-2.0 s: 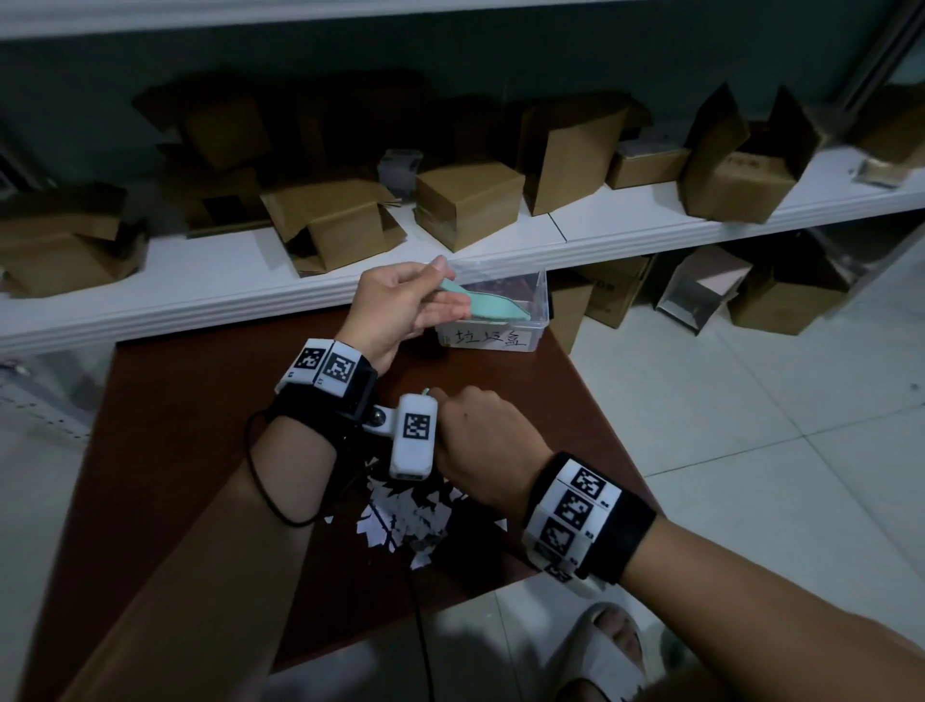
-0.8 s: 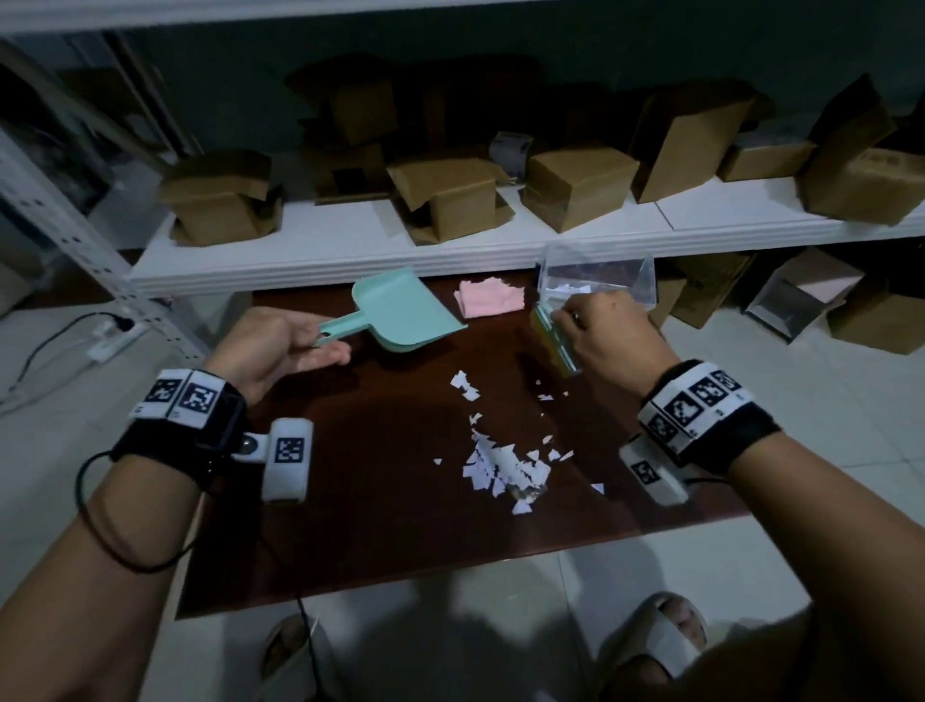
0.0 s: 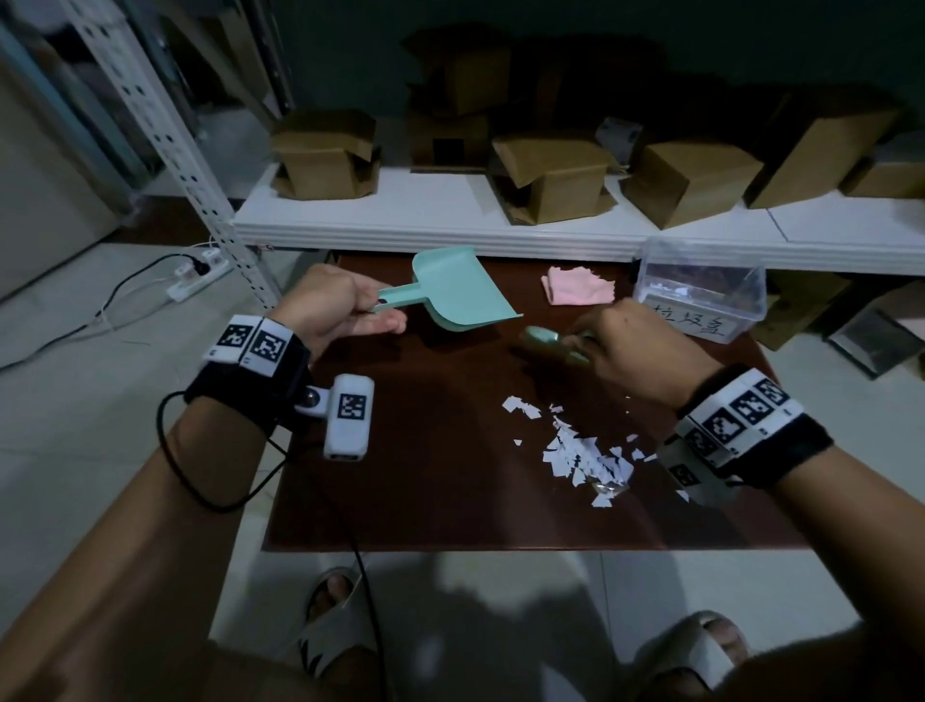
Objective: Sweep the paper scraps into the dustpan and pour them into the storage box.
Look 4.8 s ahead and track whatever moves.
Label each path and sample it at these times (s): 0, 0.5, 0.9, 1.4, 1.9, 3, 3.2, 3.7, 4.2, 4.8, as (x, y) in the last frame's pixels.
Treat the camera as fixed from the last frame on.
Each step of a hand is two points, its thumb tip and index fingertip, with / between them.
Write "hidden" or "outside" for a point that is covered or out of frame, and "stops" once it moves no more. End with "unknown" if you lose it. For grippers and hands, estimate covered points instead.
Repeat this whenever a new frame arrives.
mint green dustpan: (458, 290) (465, 292) (490, 309) (510, 298) (450, 363) (462, 411) (479, 422) (527, 436) (519, 420) (556, 386)
green hand brush with yellow bristles: (554, 346) (531, 406) (555, 420) (631, 346) (648, 393) (671, 478) (646, 472) (573, 430) (573, 394) (664, 334)
pile of white paper scraps: (585, 459) (588, 460) (587, 460) (587, 460) (587, 460) (587, 460) (585, 459) (561, 458) (530, 427) (557, 384)
left hand: (368, 300)/(393, 299) (377, 298)/(399, 296) (398, 309)/(424, 311) (411, 301)/(439, 301) (356, 343)/(381, 352) (404, 407)/(394, 400) (426, 413)/(414, 408) (471, 425)/(456, 420) (455, 422)/(448, 421) (498, 380)/(485, 385)
right hand: (563, 341)/(566, 345) (553, 410)/(552, 407) (587, 415)/(570, 408) (643, 347)/(644, 352) (629, 353)/(655, 372) (625, 399)/(640, 400) (597, 388)/(616, 393) (562, 380)/(583, 399) (598, 342)/(596, 365) (707, 287)/(701, 305)

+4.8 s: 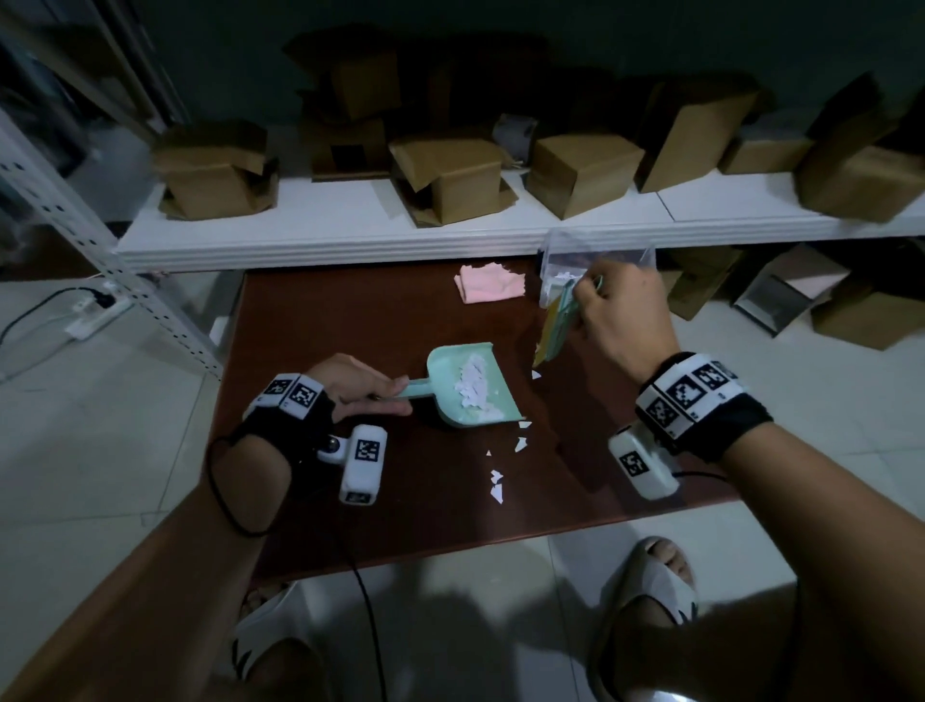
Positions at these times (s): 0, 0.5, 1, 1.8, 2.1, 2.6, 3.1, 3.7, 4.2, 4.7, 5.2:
mint green dustpan: (468, 385) (489, 306) (547, 269) (598, 268) (610, 269) (599, 262) (488, 239) (393, 298) (367, 264) (399, 269) (409, 291)
green hand brush with yellow bristles: (555, 324) (555, 358) (539, 367) (555, 361) (554, 361) (548, 360) (575, 344) (487, 416) (381, 455) (418, 462) (474, 409)
pile of white paper scraps: (473, 382) (493, 301) (547, 267) (597, 262) (594, 265) (589, 271) stops
left hand: (409, 387)/(400, 392) (422, 309)/(420, 322) (490, 268)/(485, 280) (565, 251)/(561, 249) (573, 240)/(578, 249) (564, 273)/(567, 262) (407, 284)/(426, 277) (289, 335)/(318, 327) (268, 308)/(294, 298) (296, 303)/(322, 297) (309, 313)/(334, 310)
right hand: (585, 276)/(585, 292) (567, 372)/(568, 364) (539, 394)/(527, 384) (545, 388)/(538, 377) (543, 387)/(536, 373) (539, 387)/(533, 374) (570, 320)/(602, 340) (462, 383)/(510, 397) (401, 384)/(418, 424) (425, 403)/(450, 435) (473, 354)/(487, 377)

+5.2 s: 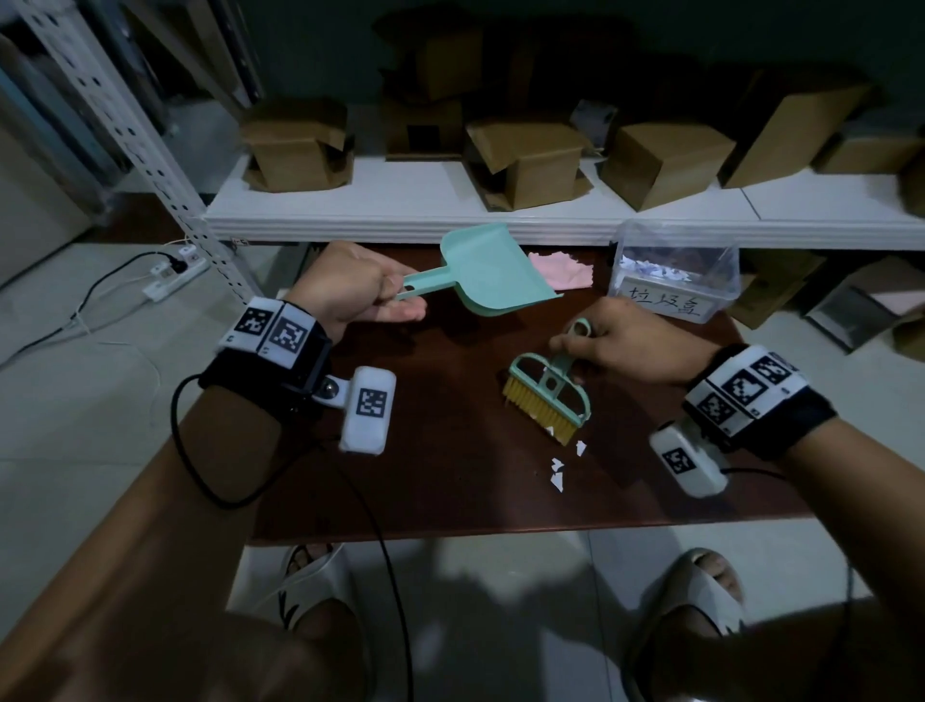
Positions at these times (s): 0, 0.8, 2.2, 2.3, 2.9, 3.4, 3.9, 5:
mint green dustpan: (491, 271) (506, 281) (461, 362) (468, 364) (493, 372) (487, 374) (486, 384) (520, 305)
green hand brush with yellow bristles: (548, 394) (562, 416) (602, 371) (590, 368) (526, 358) (606, 342) (548, 385) (637, 336)
left hand: (394, 285)/(417, 284) (408, 290)/(429, 290) (423, 348)/(405, 346) (429, 354)/(413, 347) (453, 368)/(437, 361) (444, 365)/(429, 357) (443, 382)/(422, 375) (463, 291)/(457, 302)
right hand: (552, 338)/(564, 363) (553, 370)/(570, 378) (570, 324)/(594, 342) (564, 322)/(587, 342) (543, 305)/(556, 336) (602, 286)/(623, 309) (539, 331)/(562, 353) (661, 283)/(676, 319)

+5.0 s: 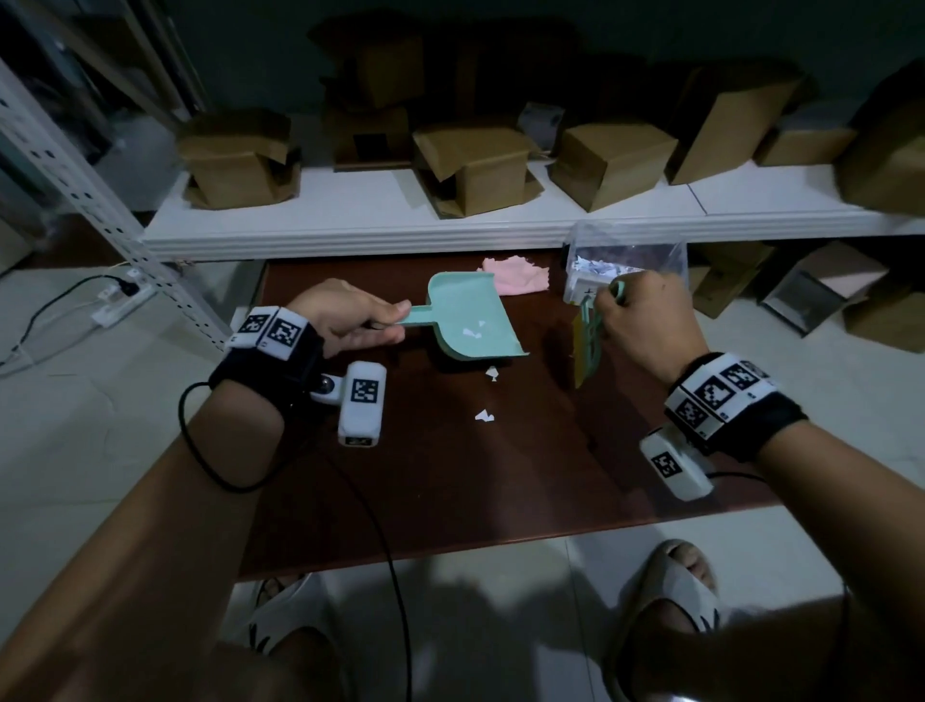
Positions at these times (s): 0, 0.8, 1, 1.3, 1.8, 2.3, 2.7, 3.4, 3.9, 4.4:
mint green dustpan: (470, 316) (596, 252) (623, 268) (636, 261) (652, 255) (636, 255) (531, 282) (379, 385) (389, 392) (429, 420)
green hand brush with yellow bristles: (587, 340) (563, 356) (566, 356) (571, 354) (566, 352) (562, 349) (569, 338) (512, 319) (492, 331) (502, 355)
left hand: (410, 305)/(405, 317) (540, 239)/(537, 245) (574, 242)/(568, 249) (602, 224)/(600, 237) (622, 217)/(622, 232) (575, 250)/(586, 240) (437, 310)/(464, 294) (287, 372)/(313, 377) (344, 407)/(326, 381) (383, 435)/(359, 436)
right hand: (606, 286)/(623, 321) (557, 358)/(573, 364) (556, 358)/(571, 362) (563, 357)/(577, 363) (557, 363)/(569, 363) (552, 350)/(569, 355) (558, 334)/(575, 347) (511, 308)/(532, 328) (488, 324)/(504, 340) (487, 328)/(514, 351)

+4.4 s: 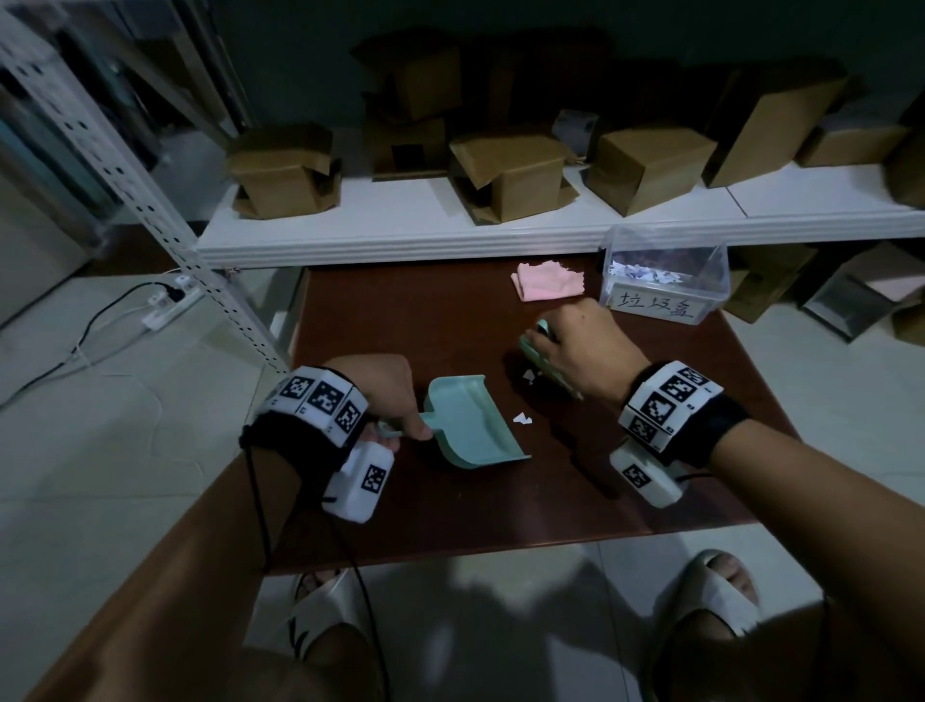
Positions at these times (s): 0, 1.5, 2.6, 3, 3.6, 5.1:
mint green dustpan: (471, 421) (484, 414) (472, 419) (467, 418) (451, 408) (445, 412)
green hand brush with yellow bristles: (543, 358) (530, 371) (551, 380) (501, 400) (541, 395) (528, 383)
left hand: (428, 435)/(404, 435) (434, 432)/(414, 431) (418, 442)/(401, 440) (416, 441)/(399, 438) (399, 431)/(389, 429) (382, 424)/(374, 425)
right hand: (529, 331)/(556, 353) (529, 317)/(551, 347) (543, 325)/(565, 349) (513, 338)/(522, 366) (529, 341)/(553, 365) (530, 321)/(550, 350)

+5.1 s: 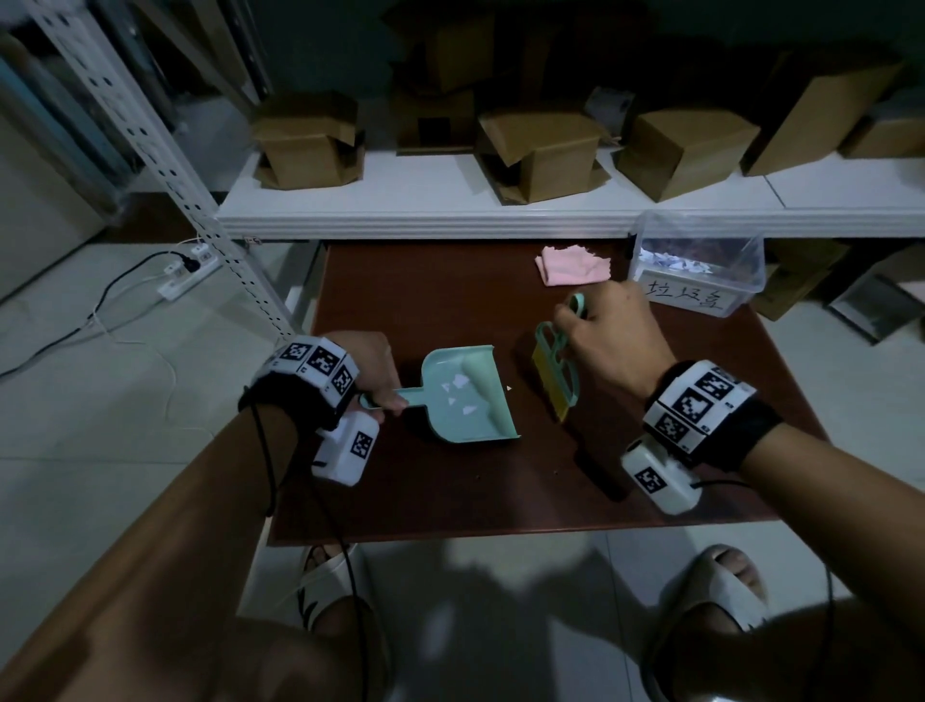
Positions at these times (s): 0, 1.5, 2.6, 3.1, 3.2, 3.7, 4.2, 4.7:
mint green dustpan: (465, 394) (447, 401) (442, 397) (468, 305) (485, 291) (653, 247) (710, 263) (725, 254)
green hand brush with yellow bristles: (555, 368) (531, 394) (531, 387) (556, 374) (567, 373) (584, 366) (595, 361) (607, 356)
left hand: (403, 402)/(393, 403) (387, 403)/(373, 404) (378, 401)/(363, 390) (405, 340)/(403, 347) (420, 330)/(420, 337) (591, 285)/(587, 299) (697, 244)/(671, 265) (699, 225)/(694, 254)
right hand: (560, 304)/(579, 335) (528, 337)/(548, 363) (533, 330)/(551, 358) (552, 321)/(564, 347) (556, 333)/(572, 350) (568, 413)/(571, 413) (620, 388)/(612, 386) (614, 385)/(603, 377)

